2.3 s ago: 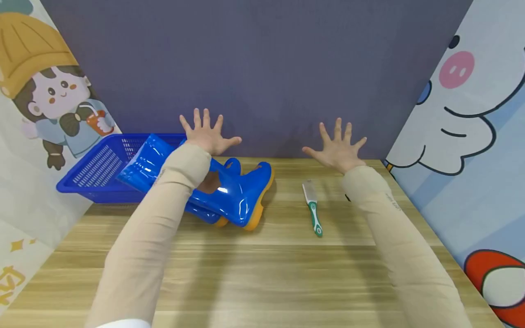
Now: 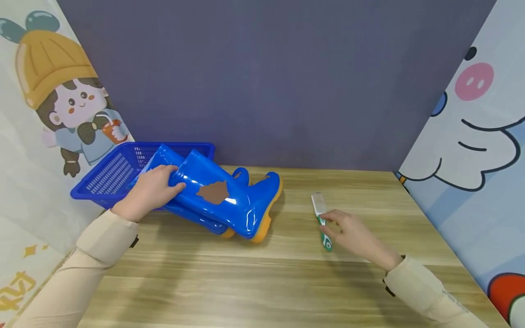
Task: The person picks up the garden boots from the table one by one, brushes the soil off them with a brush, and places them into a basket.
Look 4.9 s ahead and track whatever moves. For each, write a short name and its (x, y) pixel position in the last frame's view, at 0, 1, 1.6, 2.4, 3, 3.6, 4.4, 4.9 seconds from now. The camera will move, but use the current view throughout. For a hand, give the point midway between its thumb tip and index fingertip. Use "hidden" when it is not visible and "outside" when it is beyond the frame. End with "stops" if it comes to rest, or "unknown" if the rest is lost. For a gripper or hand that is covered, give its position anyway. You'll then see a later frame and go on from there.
blue rubber boot with orange sole: (228, 200) (228, 200) (231, 198) (231, 199) (229, 199) (229, 198) (229, 198) (238, 195)
left hand: (180, 177) (182, 173) (187, 172) (187, 173) (186, 173) (185, 172) (188, 168) (207, 156)
right hand: (323, 224) (329, 233) (334, 228) (324, 229) (324, 230) (328, 225) stops

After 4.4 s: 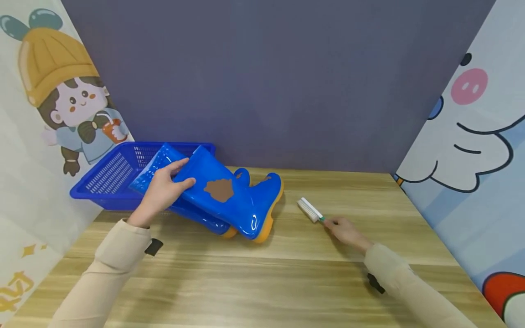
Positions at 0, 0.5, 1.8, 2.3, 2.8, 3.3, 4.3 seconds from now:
blue rubber boot with orange sole: (232, 198) (242, 194) (315, 190) (297, 205) (274, 205) (251, 210) (248, 212)
white brush with green handle: (321, 219) (322, 223) (386, 179) (376, 190) (356, 198) (333, 205) (300, 213)
left hand: (192, 168) (211, 156) (298, 142) (261, 173) (237, 172) (208, 181) (206, 189)
right hand: (328, 225) (330, 228) (392, 191) (385, 200) (364, 205) (341, 212) (306, 222)

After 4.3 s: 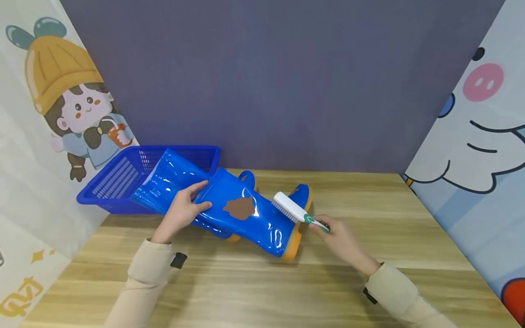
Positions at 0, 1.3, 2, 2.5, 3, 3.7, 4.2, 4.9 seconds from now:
white brush with green handle: (305, 217) (248, 209) (257, 217) (261, 218) (270, 219) (264, 212) (256, 201) (254, 209)
right hand: (312, 225) (252, 214) (263, 222) (267, 224) (275, 226) (269, 217) (262, 206) (259, 215)

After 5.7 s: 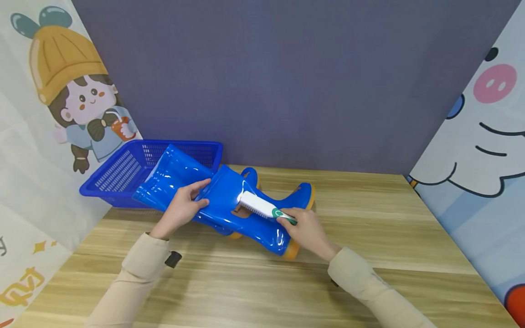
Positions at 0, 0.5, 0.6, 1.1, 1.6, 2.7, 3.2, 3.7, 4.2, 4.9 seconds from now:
white brush with green handle: (274, 211) (263, 202) (258, 203) (265, 212) (270, 214) (278, 216) (285, 213) (259, 206) (261, 212) (275, 214)
right hand: (280, 217) (269, 207) (264, 208) (270, 217) (274, 220) (283, 222) (292, 219) (265, 212) (267, 218) (281, 220)

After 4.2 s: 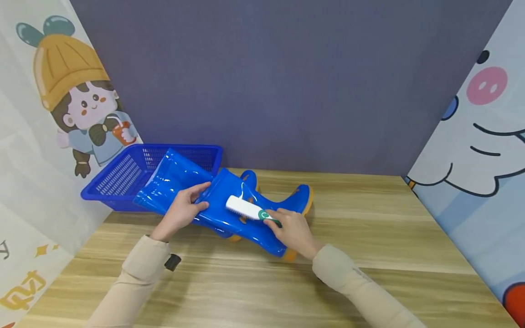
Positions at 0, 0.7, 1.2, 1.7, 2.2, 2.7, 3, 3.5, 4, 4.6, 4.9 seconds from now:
white brush with green handle: (260, 213) (273, 216) (272, 207) (258, 208) (274, 214) (287, 214) (278, 213) (253, 204) (265, 210) (287, 214) (295, 209)
right hand: (266, 219) (279, 221) (276, 213) (263, 213) (279, 219) (292, 219) (283, 219) (258, 210) (271, 216) (294, 220) (300, 215)

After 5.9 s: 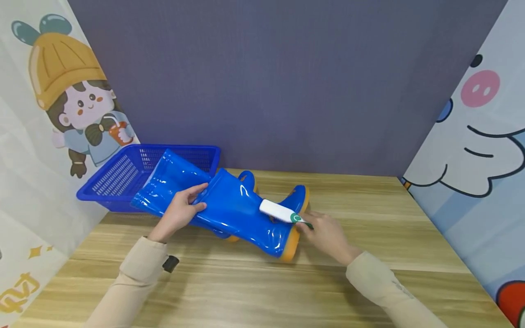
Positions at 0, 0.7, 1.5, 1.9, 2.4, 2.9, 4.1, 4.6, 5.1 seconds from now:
white brush with green handle: (293, 217) (296, 213) (314, 200) (303, 211) (315, 200) (306, 202) (323, 184) (322, 178) (315, 185)
right hand: (299, 224) (304, 220) (320, 207) (311, 217) (321, 205) (315, 206) (331, 188) (330, 182) (322, 189)

